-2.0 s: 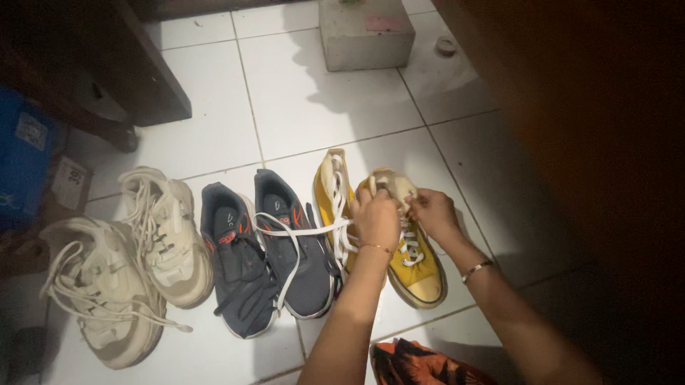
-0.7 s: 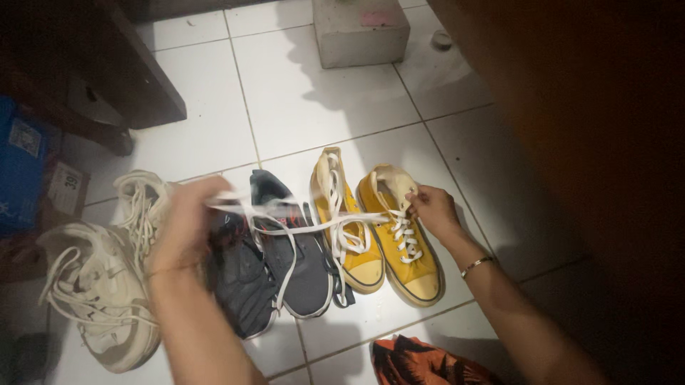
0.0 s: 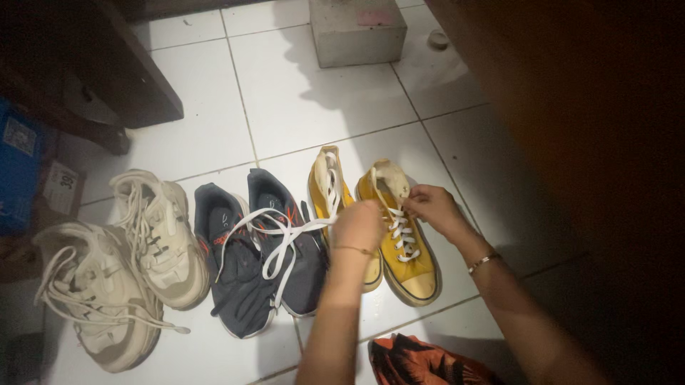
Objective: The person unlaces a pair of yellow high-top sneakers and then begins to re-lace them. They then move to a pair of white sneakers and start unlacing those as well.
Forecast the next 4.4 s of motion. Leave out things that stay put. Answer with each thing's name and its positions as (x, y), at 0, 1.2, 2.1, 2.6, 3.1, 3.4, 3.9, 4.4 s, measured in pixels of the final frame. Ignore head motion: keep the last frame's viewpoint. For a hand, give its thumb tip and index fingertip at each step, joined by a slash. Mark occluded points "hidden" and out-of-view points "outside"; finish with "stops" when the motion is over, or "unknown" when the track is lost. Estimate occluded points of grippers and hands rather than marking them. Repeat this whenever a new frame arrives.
white shoelace: (316, 226) (320, 228) (386, 213) (393, 213) (381, 215) (381, 214) (398, 216) (401, 227)
left hand: (376, 222)/(376, 220) (383, 211)/(389, 198) (368, 210)/(376, 210) (373, 213)/(372, 216) (372, 212)/(374, 209) (373, 214)/(373, 212) (372, 213)/(373, 210) (394, 215)/(389, 213)
right hand: (404, 200)/(405, 202) (399, 218)/(399, 210) (408, 214)/(406, 188) (430, 190)/(429, 186) (401, 193)/(404, 182) (399, 208)/(392, 187) (445, 172)/(448, 172) (409, 224)/(420, 215)

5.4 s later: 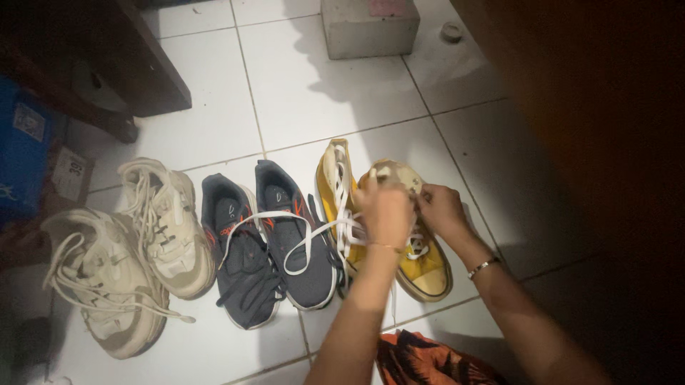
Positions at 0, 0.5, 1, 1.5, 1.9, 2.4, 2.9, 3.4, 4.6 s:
white shoelace: (369, 225) (363, 224) (374, 223) (393, 218) (356, 226) (352, 224) (347, 225) (333, 223) (339, 224)
left hand: (405, 201)/(402, 196) (408, 206)/(401, 210) (389, 191)/(387, 191) (406, 205)/(404, 203) (319, 203)/(319, 210) (401, 206)/(402, 205) (291, 237)/(300, 229) (391, 200)/(381, 204) (381, 205)/(372, 204)
right hand: (416, 196)/(420, 199) (417, 194)/(422, 200) (415, 196)/(420, 201) (416, 196)/(421, 203) (420, 198)/(423, 204) (418, 195)/(421, 202) (418, 195)/(425, 197) (411, 211)/(409, 208) (391, 218)/(391, 211)

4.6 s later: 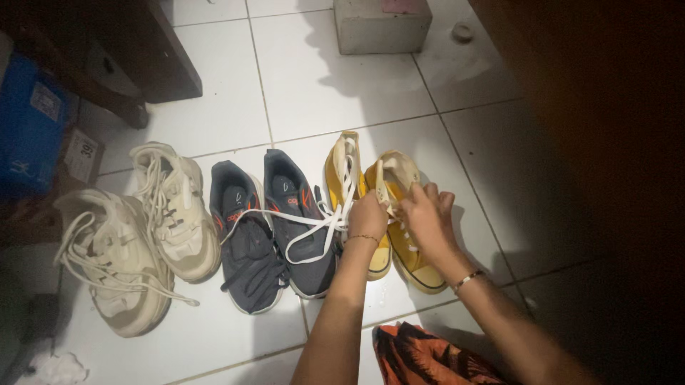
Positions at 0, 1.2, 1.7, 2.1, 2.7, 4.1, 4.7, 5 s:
white shoelace: (345, 219) (403, 215) (411, 217) (404, 222) (408, 220) (379, 232) (358, 225) (355, 225)
left hand: (386, 202)/(378, 201) (387, 205)/(377, 204) (392, 206)/(380, 204) (410, 215)/(407, 211) (399, 221)/(393, 225) (352, 242)/(348, 249) (405, 206)/(401, 210) (411, 209)/(410, 212)
right hand: (397, 215)/(397, 208) (429, 201)/(431, 177) (437, 184)/(438, 183) (416, 214)/(420, 208) (425, 210)/(426, 212) (428, 208)/(426, 212) stops

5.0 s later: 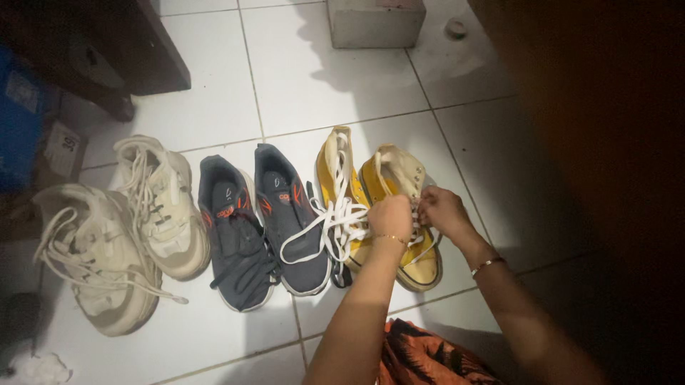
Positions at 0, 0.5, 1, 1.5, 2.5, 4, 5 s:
white shoelace: (348, 221) (346, 223) (331, 219) (359, 214) (342, 214) (394, 211) (394, 204)
left hand: (403, 204)/(402, 207) (277, 240)/(266, 241) (258, 194)/(236, 185) (388, 203)/(386, 203) (383, 208)/(387, 206) (380, 212)/(387, 197) (391, 220)/(388, 212)
right hand: (425, 203)/(420, 201) (423, 200)/(423, 204) (415, 200)/(419, 194) (427, 196)/(433, 195) (404, 221)/(400, 212) (444, 182)/(446, 179) (406, 180)/(403, 169)

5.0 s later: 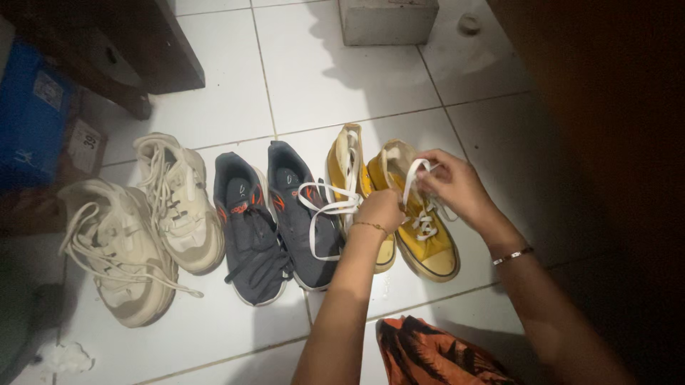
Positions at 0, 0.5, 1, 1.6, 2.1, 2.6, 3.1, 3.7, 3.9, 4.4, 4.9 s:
white shoelace: (407, 200) (378, 213) (378, 208) (372, 212) (380, 225) (364, 216) (364, 215) (358, 213) (382, 218) (346, 212) (344, 218)
left hand: (403, 216)/(399, 208) (411, 209)/(412, 205) (408, 226)/(407, 227) (413, 208)/(415, 214) (368, 244)/(363, 248) (417, 205)/(414, 210) (310, 190)/(307, 192) (412, 200)/(412, 205) (389, 202)/(392, 202) (249, 155)/(256, 170) (408, 211)/(408, 208)
right hand: (420, 176)/(417, 165) (430, 220)/(437, 213) (431, 206)/(431, 213) (438, 203)/(432, 208) (439, 207)/(433, 210) (434, 203)/(430, 207) (439, 210)/(434, 210) (431, 206)/(432, 206) (433, 205)/(438, 195) (428, 208)/(434, 195) (424, 207)/(425, 214)

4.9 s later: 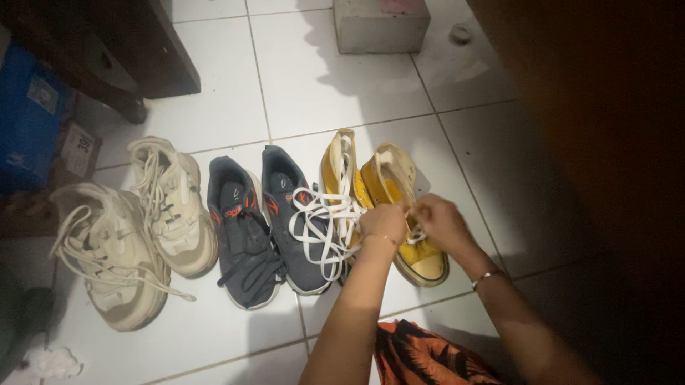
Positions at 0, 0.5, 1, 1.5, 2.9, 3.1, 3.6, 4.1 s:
white shoelace: (337, 222) (337, 221) (341, 219) (397, 220) (412, 210) (415, 206) (421, 209) (384, 219)
left hand: (400, 215)/(400, 213) (397, 214)/(395, 213) (396, 219)/(396, 215) (395, 219)/(394, 209) (396, 209)/(396, 210) (410, 219)/(405, 217) (408, 187)/(404, 169) (412, 225)/(410, 226)
right hand: (415, 212)/(416, 218) (411, 228)/(410, 220) (412, 230)/(407, 211) (421, 211)/(419, 195) (453, 175)/(448, 176) (436, 171)/(432, 171) (429, 193)/(423, 192) (413, 213)/(426, 204)

